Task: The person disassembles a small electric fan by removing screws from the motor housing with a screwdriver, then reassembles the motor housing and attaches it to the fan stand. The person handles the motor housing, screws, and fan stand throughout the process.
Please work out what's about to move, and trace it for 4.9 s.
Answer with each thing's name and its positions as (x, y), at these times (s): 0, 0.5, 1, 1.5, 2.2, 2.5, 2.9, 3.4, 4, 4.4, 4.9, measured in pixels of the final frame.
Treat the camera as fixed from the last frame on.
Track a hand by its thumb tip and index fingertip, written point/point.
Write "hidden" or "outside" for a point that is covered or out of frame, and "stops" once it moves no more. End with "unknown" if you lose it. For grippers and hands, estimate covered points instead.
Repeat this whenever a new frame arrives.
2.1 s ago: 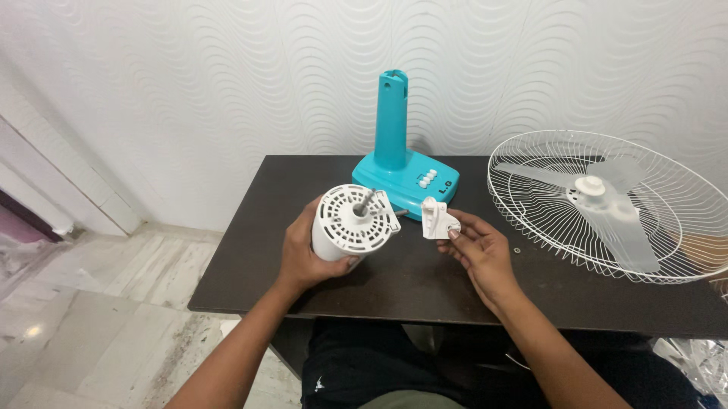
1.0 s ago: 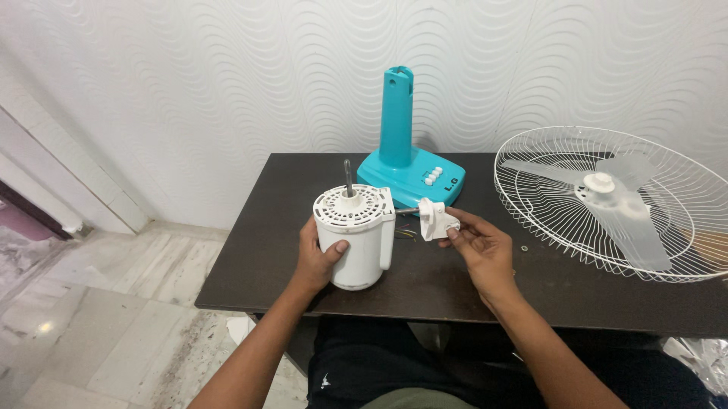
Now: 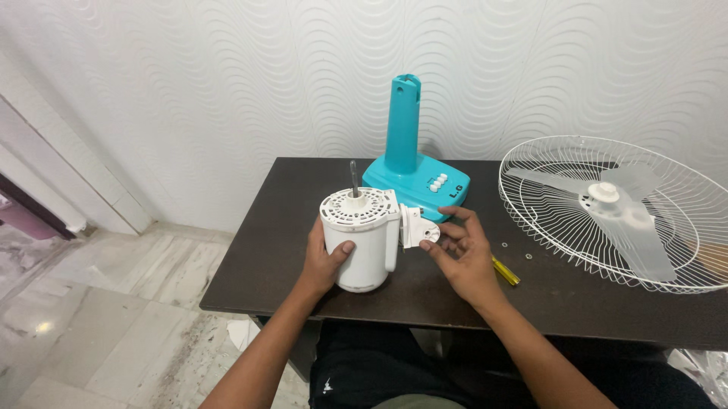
white fan motor housing: (359, 239) (358, 239) (325, 242) (320, 241) (318, 240) (334, 236) stops
white plastic neck bracket: (419, 228) (414, 228) (378, 235) (372, 250) stops
teal fan stand: (407, 164) (407, 164) (407, 164) (407, 164) (407, 164) (407, 164) (407, 164) (411, 169) (393, 132) (364, 142) (392, 169)
yellow screwdriver: (502, 268) (502, 268) (502, 268) (502, 268) (502, 268) (502, 268) (489, 256) (585, 221) (587, 246) (588, 259) (588, 259)
long metal bolt: (405, 219) (405, 219) (405, 219) (405, 219) (405, 219) (405, 219) (405, 219) (405, 219) (405, 219) (449, 212) (509, 203)
left hand: (353, 240)/(346, 205) (369, 251)/(332, 190) (330, 210)/(321, 203) (336, 213)/(318, 202) (338, 220)/(315, 178) (371, 197)/(353, 146) (419, 116)/(369, 71) (423, 121)/(400, 105) (381, 85)/(346, 75) (350, 101)/(312, 97) (396, 118)/(363, 105)
right hand: (425, 244)/(439, 213) (417, 244)/(423, 225) (390, 253)/(384, 225) (386, 269)/(382, 244) (521, 230)/(523, 218) (521, 236)/(523, 224) (487, 266)/(483, 250) (576, 234)/(581, 215) (532, 219)/(536, 210) (398, 229)/(388, 210) (502, 213)/(494, 200)

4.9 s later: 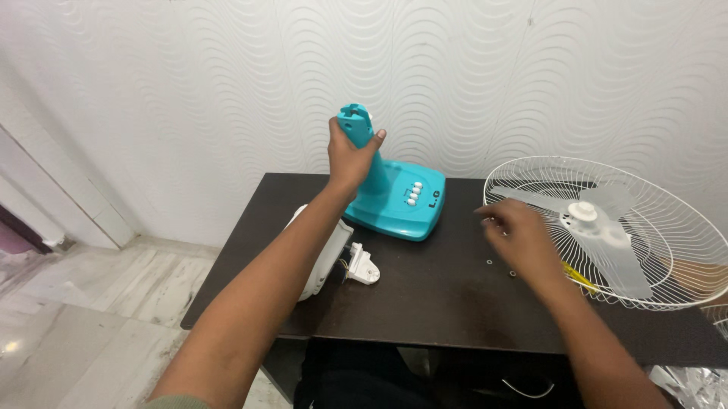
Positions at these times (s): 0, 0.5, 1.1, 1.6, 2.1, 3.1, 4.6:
white fan motor housing: (323, 256) (323, 256) (323, 256) (323, 256) (305, 256) (297, 257) (284, 267)
white plastic neck bracket: (362, 265) (362, 265) (362, 265) (362, 265) (362, 265) (350, 251) (330, 241)
teal fan stand: (380, 185) (403, 219) stops
long metal bolt: (494, 223) (530, 244) hidden hidden hidden hidden hidden
left hand: (383, 133)/(351, 120) (423, 158)/(395, 132) (415, 196)/(385, 148) (409, 198)/(381, 148) (332, 230)/(309, 189) (315, 230)/(302, 212) (331, 234)/(298, 205)
right hand: (488, 226)/(481, 214) (535, 245)/(524, 238) (514, 280)/(513, 270) (509, 289)/(487, 263) (419, 306)/(410, 290) (364, 272)/(360, 255) (385, 192)/(416, 165)

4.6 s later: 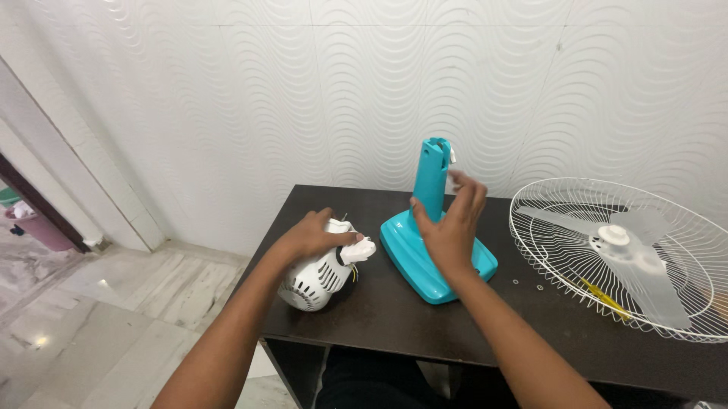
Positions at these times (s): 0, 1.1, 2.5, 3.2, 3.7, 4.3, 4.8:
white fan motor housing: (317, 268) (310, 255) (322, 251) (320, 254) (325, 266) (318, 265) (314, 264)
white plastic neck bracket: (357, 249) (345, 232) (355, 236) (354, 241) (365, 252) stops
teal fan stand: (429, 233) (460, 263) (478, 234) (469, 239) (481, 245) stops
left hand: (358, 241)/(327, 213) (341, 225)/(317, 214) (351, 228)/(319, 204) (353, 230)/(322, 206) (361, 243)/(328, 217) (351, 272)/(358, 236) (358, 273)/(354, 241)
right hand: (414, 203)/(447, 179) (394, 232)/(389, 182) (387, 258)/(386, 225) (371, 274)/(375, 236) (376, 278)/(379, 243) (379, 281)/(382, 248) (374, 279)/(383, 248)

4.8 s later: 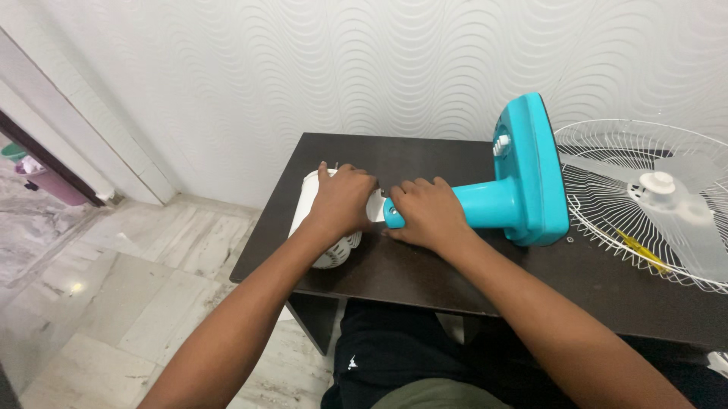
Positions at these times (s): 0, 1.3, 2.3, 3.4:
left hand: (373, 230)/(369, 196) (371, 224)/(374, 191) (372, 228)/(370, 196) (389, 222)/(382, 196)
right hand: (390, 236)/(399, 204) (386, 245)/(384, 184) (597, 229)/(593, 222) (410, 208)/(413, 200)

